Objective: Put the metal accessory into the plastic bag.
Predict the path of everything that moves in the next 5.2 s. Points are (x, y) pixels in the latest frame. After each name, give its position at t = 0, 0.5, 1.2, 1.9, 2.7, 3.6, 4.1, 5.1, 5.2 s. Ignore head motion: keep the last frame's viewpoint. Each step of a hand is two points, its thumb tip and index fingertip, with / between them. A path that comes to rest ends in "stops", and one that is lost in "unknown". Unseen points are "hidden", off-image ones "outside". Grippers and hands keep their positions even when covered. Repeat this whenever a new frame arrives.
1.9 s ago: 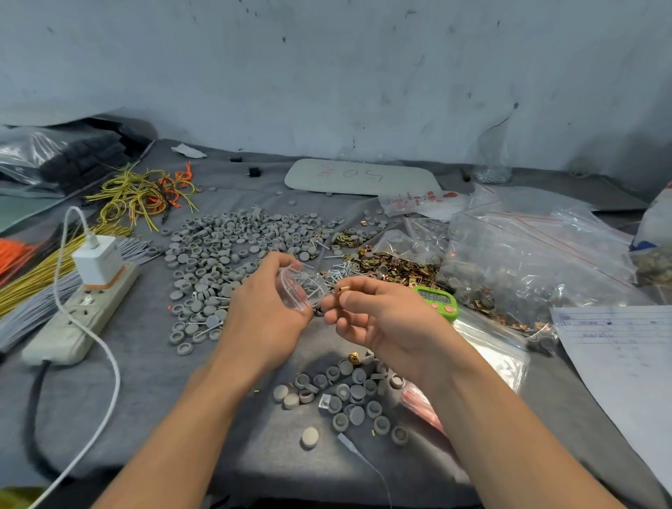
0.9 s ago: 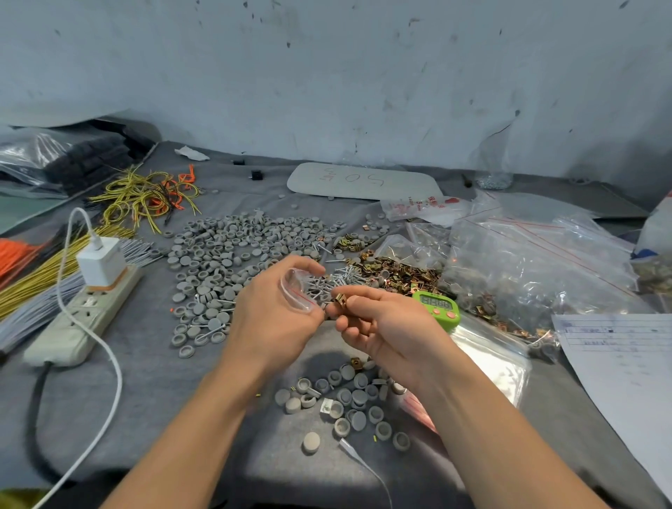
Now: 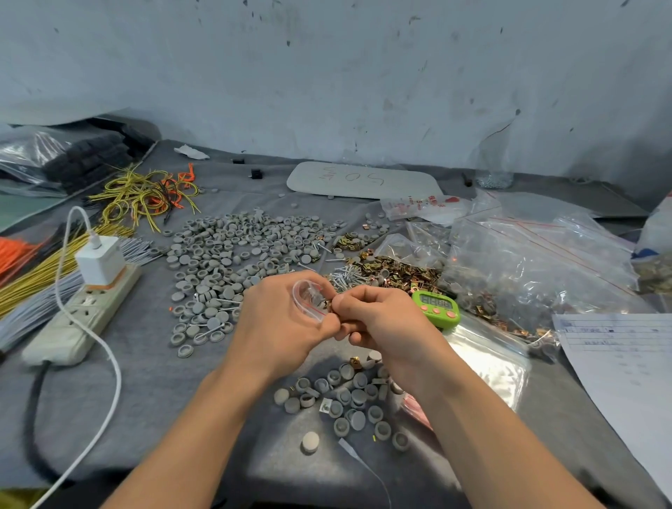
small clear zip bag with hardware: (310, 300) (303, 297) (325, 296) (328, 297) (315, 287) (302, 279) (319, 289) (334, 306) (335, 302)
small brass metal clip: (330, 304) (328, 301) (347, 283) (370, 262) hidden (350, 299) (349, 301) hidden hidden
left hand: (336, 324)/(335, 307) (337, 313)/(333, 299) (348, 316)/(338, 274) (347, 321)/(339, 284) (339, 303)/(330, 258) (330, 292)/(321, 255) (340, 304)/(336, 264) (359, 327)/(361, 279) (355, 323)/(358, 276)
right hand: (329, 306)/(331, 311) (333, 307)/(331, 312) (354, 279)/(335, 273) (374, 274)/(367, 264) (363, 274)/(353, 277) (352, 308)/(347, 294) (355, 315)/(346, 293) (343, 308)/(342, 300) (345, 287)/(353, 288)

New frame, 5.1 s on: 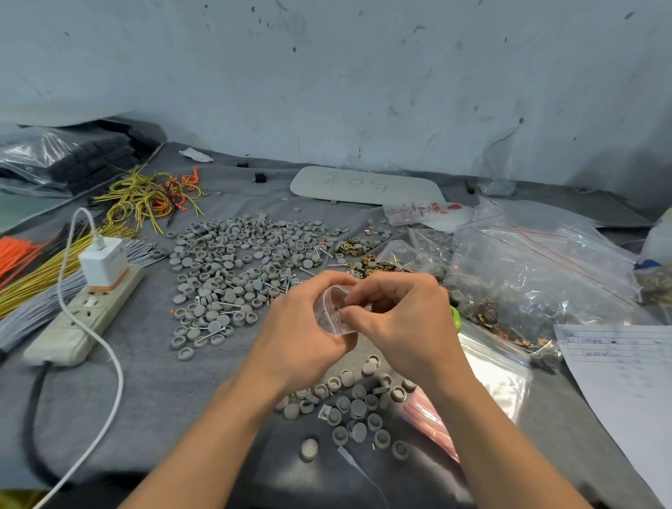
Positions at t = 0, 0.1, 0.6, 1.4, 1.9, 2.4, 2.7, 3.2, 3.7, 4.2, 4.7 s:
small clear zip bag with hardware: (335, 312) (337, 308) (281, 273) (290, 278) (311, 290) (271, 269) (277, 271) (307, 290) (332, 313) (322, 299) (322, 300)
small brass metal clip: hidden hidden hidden hidden (289, 389) (308, 357) (319, 338) (339, 304) (335, 302) hidden hidden
small brass metal clip: hidden hidden hidden hidden hidden (404, 344) (404, 344) (404, 344) (404, 344) (404, 344) (396, 331)
left hand: (360, 334)/(363, 285) (356, 329)/(360, 282) (310, 286)/(303, 246) (315, 293)/(309, 251) (329, 303)/(328, 265) (296, 284)/(285, 240) (298, 290)/(291, 244) (319, 305)/(318, 259) (336, 339)/(349, 267) (335, 322)/(337, 261) (334, 319)/(333, 260)
right hand: (344, 314)/(344, 306) (347, 293)/(355, 294) (392, 339)/(373, 334) (402, 340)/(380, 340) (371, 318)/(359, 311) (294, 384)/(289, 386) (296, 390)/(276, 388) (339, 314)/(337, 302) (349, 311)/(340, 301) (426, 303)/(408, 303) (405, 337)/(401, 337)

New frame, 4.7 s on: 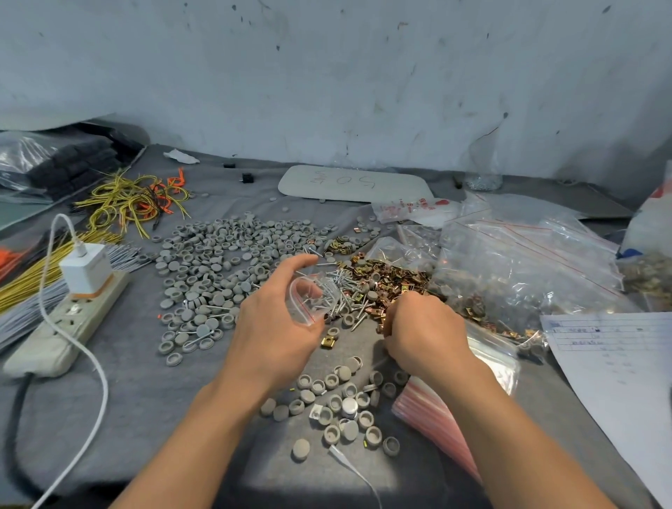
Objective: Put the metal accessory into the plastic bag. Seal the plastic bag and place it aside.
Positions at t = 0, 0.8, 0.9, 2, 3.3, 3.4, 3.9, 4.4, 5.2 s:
small clear zip bag with hardware: (310, 300) (316, 308) (311, 299) (242, 300) (295, 301) (298, 313) (308, 313) (307, 314) (316, 323)
small brass metal clip: (385, 329) (319, 297) hidden hidden hidden hidden hidden hidden hidden
left hand: (323, 319)/(320, 260) (329, 328)/(336, 268) (322, 316)/(320, 277) (225, 248)/(265, 242) (280, 282)/(298, 283) (288, 281)/(299, 284) (280, 275)/(286, 274) (276, 274)/(279, 279) (307, 292)/(304, 291)
right hand: (395, 334)/(391, 334) (325, 296)/(318, 290) (354, 282)/(345, 273) (268, 346)/(252, 319) (318, 267)/(308, 273) (324, 273)/(317, 277) (332, 278)/(330, 287) (339, 270)/(336, 288) (325, 280)/(326, 290)

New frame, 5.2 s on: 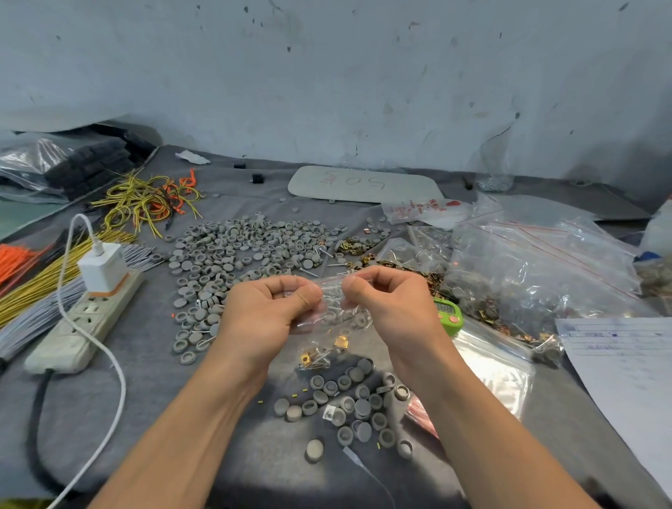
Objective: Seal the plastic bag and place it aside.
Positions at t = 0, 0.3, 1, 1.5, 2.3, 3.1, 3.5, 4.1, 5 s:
left hand: (321, 292)/(318, 292) (332, 301)/(329, 298) (322, 294)/(318, 296) (322, 293)/(319, 294) (324, 295)/(320, 302) (309, 278)/(320, 287) (305, 275)/(300, 282) (324, 286)/(323, 288) (299, 264)/(322, 282)
right hand: (339, 281)/(340, 290) (333, 289)/(332, 297) (328, 292)/(329, 293) (328, 292)/(331, 292) (341, 284)/(342, 295) (325, 285)/(330, 283) (338, 279)/(341, 290) (337, 282)/(336, 295) (346, 278)/(335, 280)

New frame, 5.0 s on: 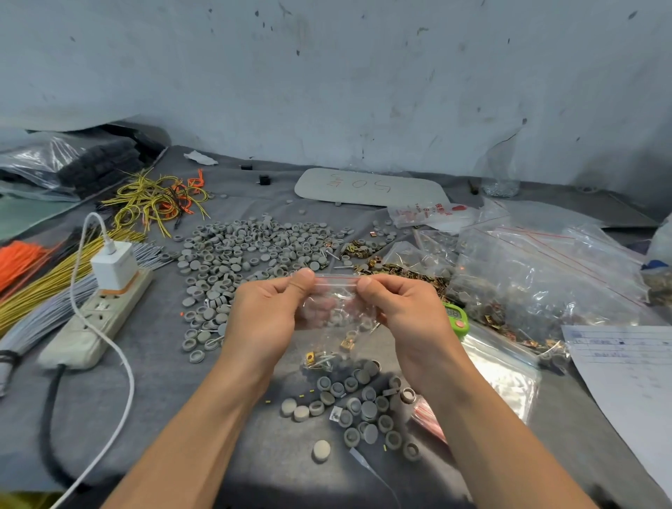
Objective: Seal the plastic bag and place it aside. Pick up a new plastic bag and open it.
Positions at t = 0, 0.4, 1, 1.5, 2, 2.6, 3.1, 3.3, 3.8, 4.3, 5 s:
small clear zip bag with hardware: (331, 320) (322, 311) (390, 283) (547, 294) (522, 286) hidden hidden hidden hidden hidden hidden
empty small clear zip bag: hidden hidden hidden hidden hidden hidden (469, 388) (469, 388) (477, 372) (531, 300) (359, 246)
large clear bag of metal parts: (547, 288) (547, 288) (547, 288) (547, 288) (555, 267) (544, 256) (536, 263) stops
left hand: (308, 265)/(331, 284) (290, 257)/(311, 267) (380, 303)/(379, 299) (529, 306)/(530, 293) (511, 274)/(514, 274) (455, 264)/(477, 247) (408, 288)/(428, 276) (391, 331)/(416, 325) (451, 391)/(458, 380) (449, 398)/(455, 378) (361, 272)/(361, 272)
right hand: (354, 281)/(344, 282) (324, 342)/(313, 329) (388, 314)/(395, 306) (580, 295)/(576, 284) (505, 322)/(515, 277) (511, 297)/(508, 252) (464, 390)/(470, 363) (478, 390)/(480, 388) (461, 388)/(461, 389) (553, 310)/(555, 317) (369, 263)/(365, 266)

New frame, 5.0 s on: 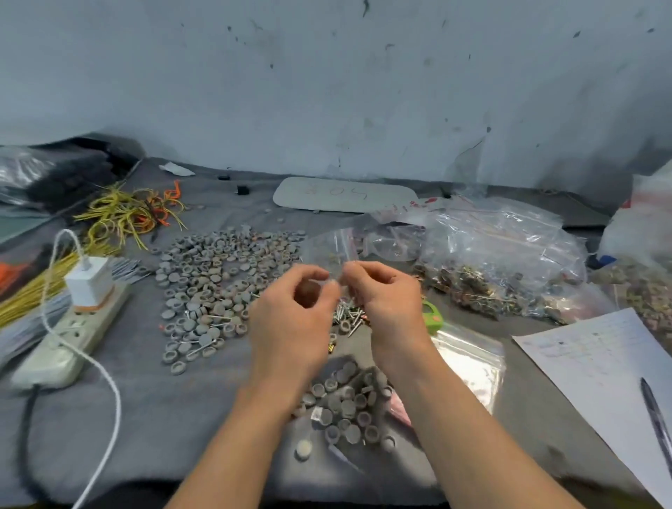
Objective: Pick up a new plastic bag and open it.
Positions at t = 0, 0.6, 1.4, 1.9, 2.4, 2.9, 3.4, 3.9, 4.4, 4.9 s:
empty small clear zip bag: (331, 255) (332, 313) (335, 347) (341, 311) (330, 310) (321, 295) (317, 292) (309, 299) (294, 289) (301, 301)
left hand: (334, 280)/(333, 280) (330, 333)/(332, 315) (346, 342)/(345, 313) (337, 325)/(332, 289) (313, 329)/(314, 267) (312, 302)/(322, 282) (308, 307)/(311, 271) (287, 310)/(298, 280) (320, 336)/(344, 255) (299, 322)/(289, 245)
right hand: (341, 271)/(337, 274) (338, 336)/(332, 327) (338, 364)/(339, 385) (333, 336)/(324, 348) (341, 322)/(344, 349) (324, 335)/(304, 321) (326, 318)/(330, 352) (315, 322)/(308, 298) (325, 300)/(317, 323) (326, 345)/(287, 321)

